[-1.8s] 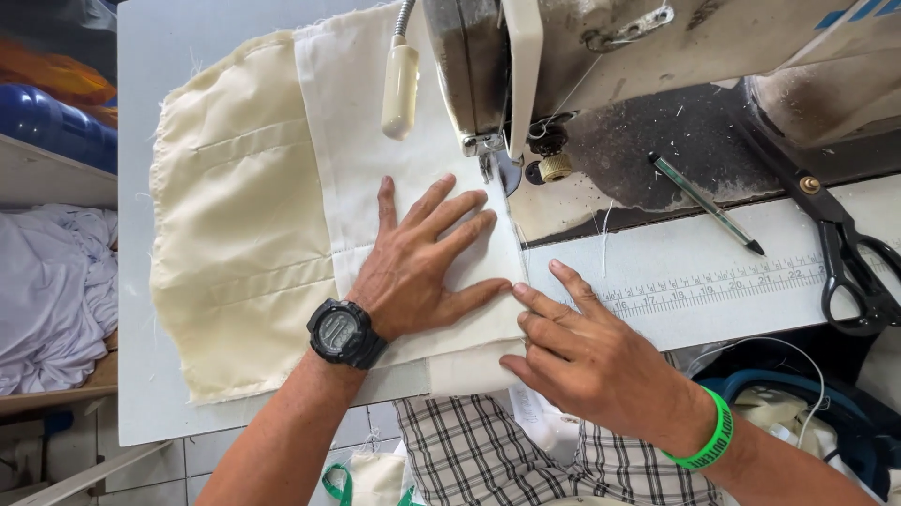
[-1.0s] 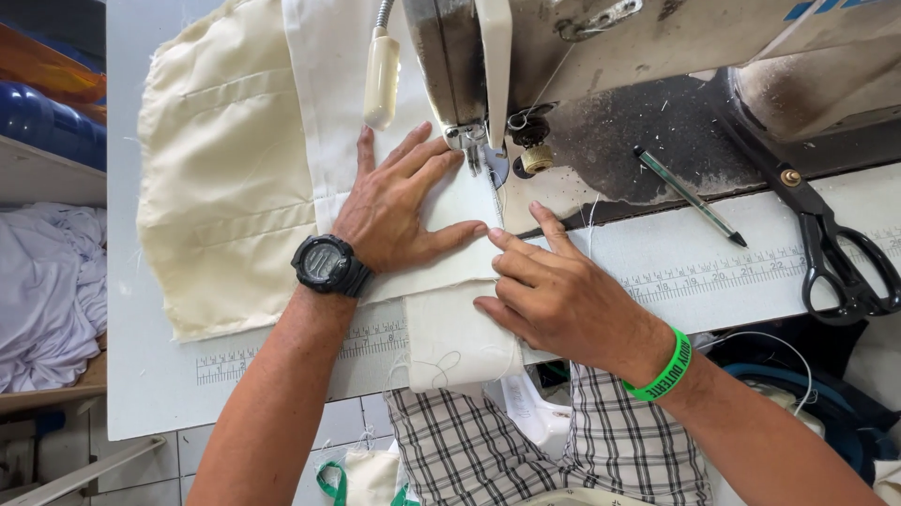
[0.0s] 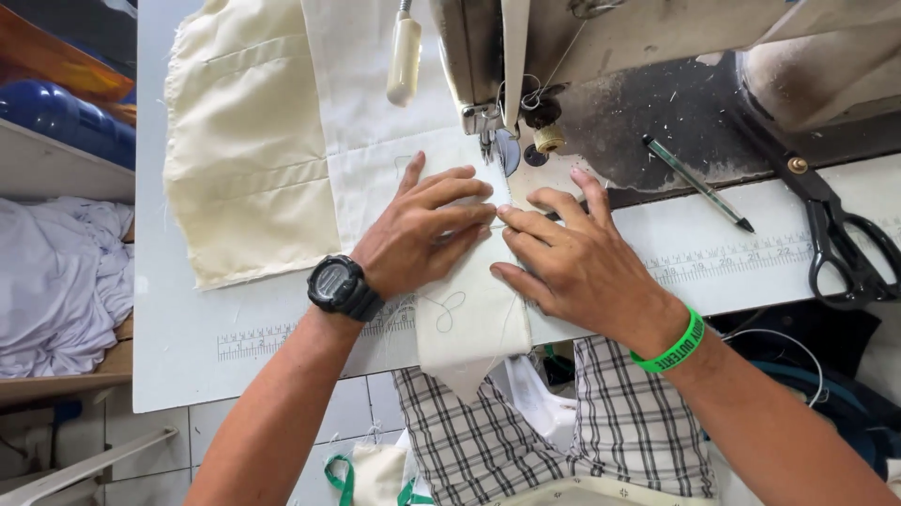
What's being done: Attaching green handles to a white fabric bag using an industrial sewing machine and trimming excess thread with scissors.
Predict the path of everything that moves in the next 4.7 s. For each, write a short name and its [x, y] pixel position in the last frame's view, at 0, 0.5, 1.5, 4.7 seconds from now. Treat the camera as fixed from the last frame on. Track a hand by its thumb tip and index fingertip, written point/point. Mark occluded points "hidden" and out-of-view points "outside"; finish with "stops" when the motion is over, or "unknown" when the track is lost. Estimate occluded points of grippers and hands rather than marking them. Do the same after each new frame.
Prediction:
white and cream fabric bag: [332, 129] [331, 128] [331, 102] [324, 87]
left hand: [485, 226]/[494, 217] [480, 219]/[483, 216] [483, 196]/[489, 187] [401, 142]/[397, 121]
right hand: [494, 268]/[512, 237] [495, 259]/[523, 235] [496, 222]/[513, 211] [775, 300]/[779, 252]

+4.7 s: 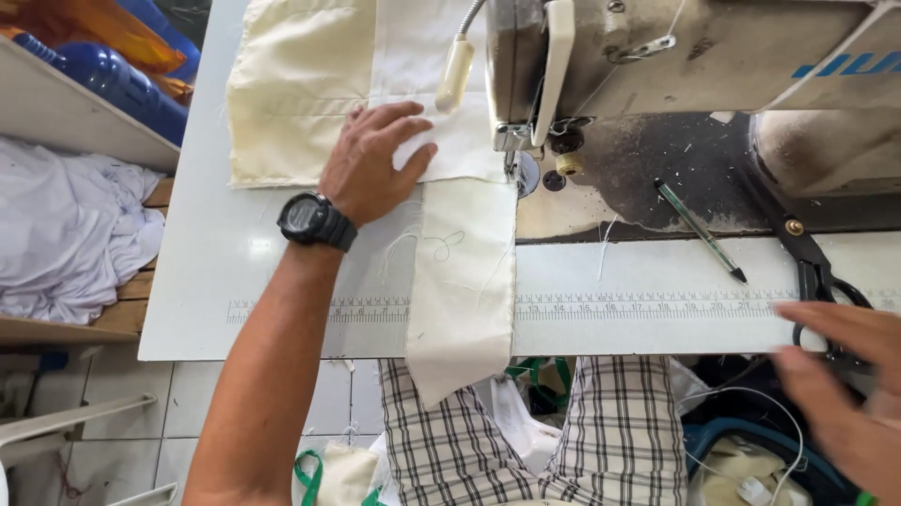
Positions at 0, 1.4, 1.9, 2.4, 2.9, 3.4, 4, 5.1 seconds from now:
white and cream fabric bag: [373, 84] [376, 102] [374, 103] [371, 105] [369, 109] stops
large black scissors: [804, 247] [746, 213] [685, 198] [661, 202] [648, 214] stops
left hand: [433, 146]/[432, 127] [497, 161]/[484, 166] [495, 151]/[486, 164] stops
right hand: [758, 344]/[767, 300] [620, 193]/[616, 188] [550, 198]/[564, 184] [529, 195]/[548, 192] [528, 190]/[543, 185] stops

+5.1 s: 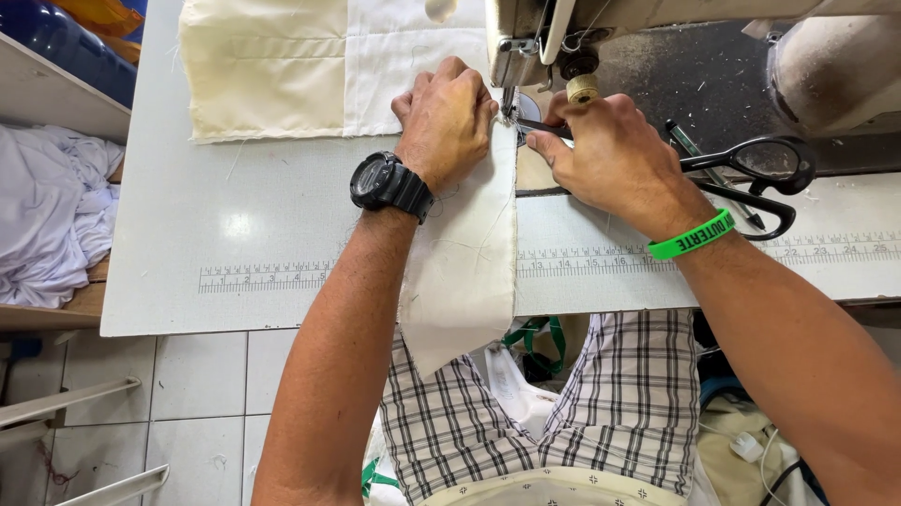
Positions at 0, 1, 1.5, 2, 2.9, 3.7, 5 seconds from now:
white and cream fabric bag: [348, 53] [347, 52] [348, 48] [332, 97] [286, 162] [320, 179] [346, 164]
large black scissors: [667, 163] [669, 164] [800, 196] [860, 210] [892, 220] stops
left hand: [491, 101]/[482, 113] [491, 100]/[482, 113] [457, 78]/[458, 85] [398, 152]/[384, 112] [389, 161]/[369, 147] [447, 128]/[451, 137] [481, 140]/[494, 128]
right hand: [528, 139]/[548, 130] [529, 142]/[556, 123] [745, 171]/[717, 103] [851, 208]/[820, 130] [620, 306]/[641, 224] [551, 321]/[551, 244] [498, 324]/[509, 240]

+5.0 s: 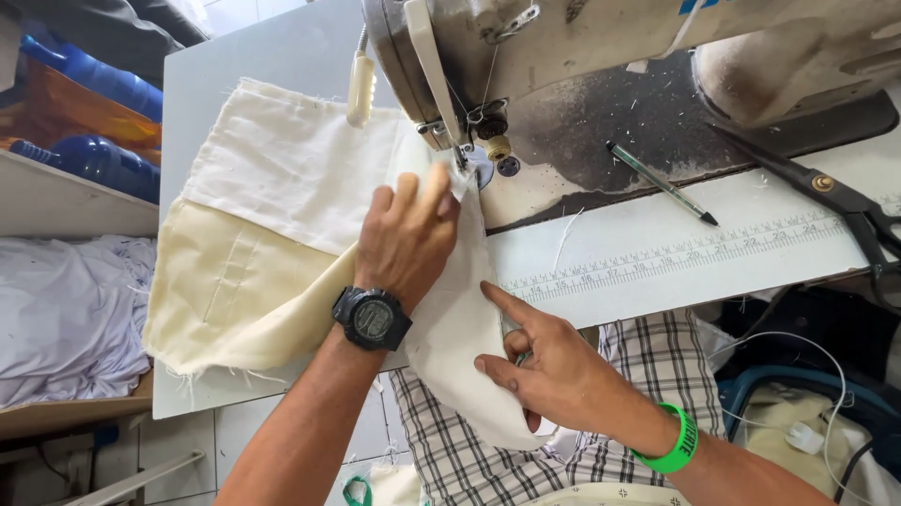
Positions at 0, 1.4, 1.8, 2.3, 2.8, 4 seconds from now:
white and cream fabric bag: [324, 246] [285, 290] [300, 288] [293, 290] [289, 297] [292, 305]
left hand: [440, 199]/[449, 186] [427, 194]/[432, 198] [457, 212]/[456, 212] [463, 212]/[457, 214] [451, 228]/[447, 233] [480, 235]/[473, 233]
right hand: [480, 364]/[483, 282] [429, 294]/[426, 245] [408, 311]/[420, 250] [407, 311]/[418, 245] [421, 314]/[429, 265] [425, 319]/[426, 273]

